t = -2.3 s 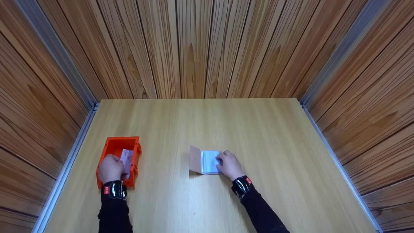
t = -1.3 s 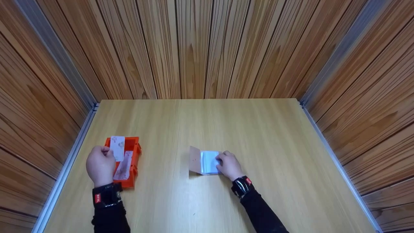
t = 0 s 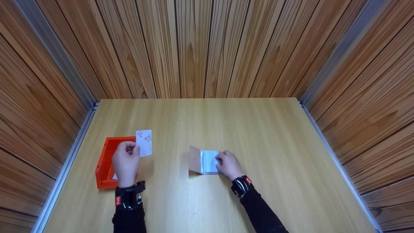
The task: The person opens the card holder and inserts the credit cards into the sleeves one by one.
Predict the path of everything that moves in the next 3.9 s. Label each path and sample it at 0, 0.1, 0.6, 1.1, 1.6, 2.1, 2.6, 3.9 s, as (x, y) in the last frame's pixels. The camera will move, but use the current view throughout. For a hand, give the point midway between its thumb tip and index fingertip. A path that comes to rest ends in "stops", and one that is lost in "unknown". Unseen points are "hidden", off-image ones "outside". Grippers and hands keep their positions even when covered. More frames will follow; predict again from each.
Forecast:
white patterned credit card: (144, 142) (147, 144) (167, 146) (182, 148) (191, 152) (196, 155) (202, 156) (207, 158)
left hand: (139, 146) (143, 147) (162, 149) (178, 151) (187, 154) (193, 157) (198, 158) (203, 159)
right hand: (220, 162) (220, 162) (220, 162) (220, 163) (220, 162) (220, 156) (218, 148) (215, 155)

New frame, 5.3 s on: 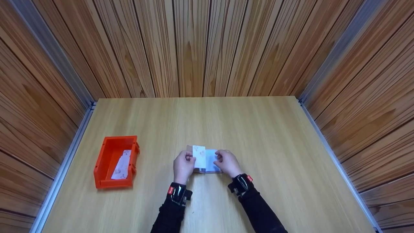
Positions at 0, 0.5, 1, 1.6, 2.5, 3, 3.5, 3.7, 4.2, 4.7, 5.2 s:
white patterned credit card: (199, 157) (197, 159) (198, 159) (200, 160) (204, 160) (207, 160) (209, 160) stops
left hand: (196, 157) (194, 159) (196, 160) (197, 159) (202, 161) (206, 162) (208, 164) (209, 164) (209, 164) (208, 161) (199, 154)

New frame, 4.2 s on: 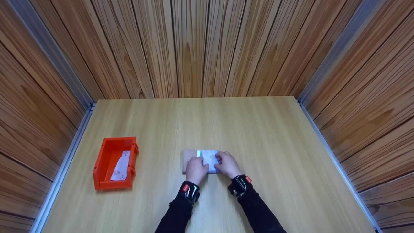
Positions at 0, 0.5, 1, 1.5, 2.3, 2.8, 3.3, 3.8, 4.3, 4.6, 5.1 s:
left hand: (209, 165) (207, 162) (198, 154) (194, 158) (191, 162) stops
right hand: (219, 162) (219, 161) (219, 161) (219, 161) (218, 161) (218, 160) (218, 153) (217, 151) stops

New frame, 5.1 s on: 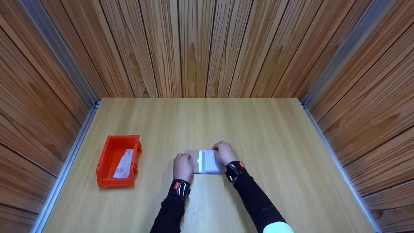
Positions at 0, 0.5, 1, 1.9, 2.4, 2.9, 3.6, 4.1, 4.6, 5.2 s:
left hand: (193, 160) (193, 160) (193, 161) (194, 159) (194, 159) (194, 159) (191, 158) (183, 151) (165, 145) (141, 144)
right hand: (217, 151) (217, 149) (213, 144) (207, 149) (205, 153) (205, 156) stops

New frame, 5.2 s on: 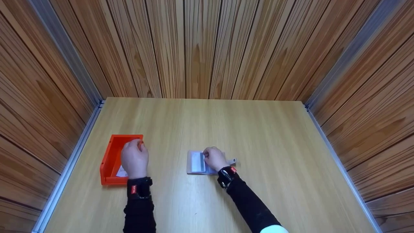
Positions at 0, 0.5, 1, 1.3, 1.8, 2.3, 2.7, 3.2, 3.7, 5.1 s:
left hand: (144, 143) (129, 149) (130, 157) (132, 161) (131, 165) (131, 165) (132, 164) (133, 165) (132, 163) (125, 153)

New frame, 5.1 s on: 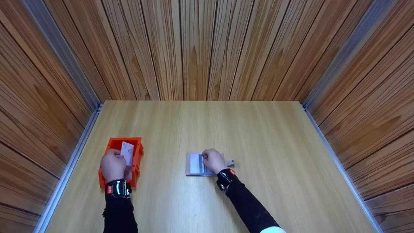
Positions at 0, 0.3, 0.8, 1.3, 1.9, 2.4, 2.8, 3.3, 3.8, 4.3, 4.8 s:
white patterned credit card: (127, 153) (124, 150) (124, 144) (135, 142) (159, 145) (176, 149) (185, 153) (193, 155) (196, 156) (198, 156) (205, 153)
left hand: (124, 156) (121, 152) (122, 147) (132, 145) (155, 149) (173, 153) (182, 156) (190, 158) (194, 159) (196, 158) (192, 158)
right hand: (206, 159) (206, 159) (207, 159) (206, 159) (207, 159) (207, 158) (208, 150) (204, 150) (205, 153) (207, 152) (213, 149)

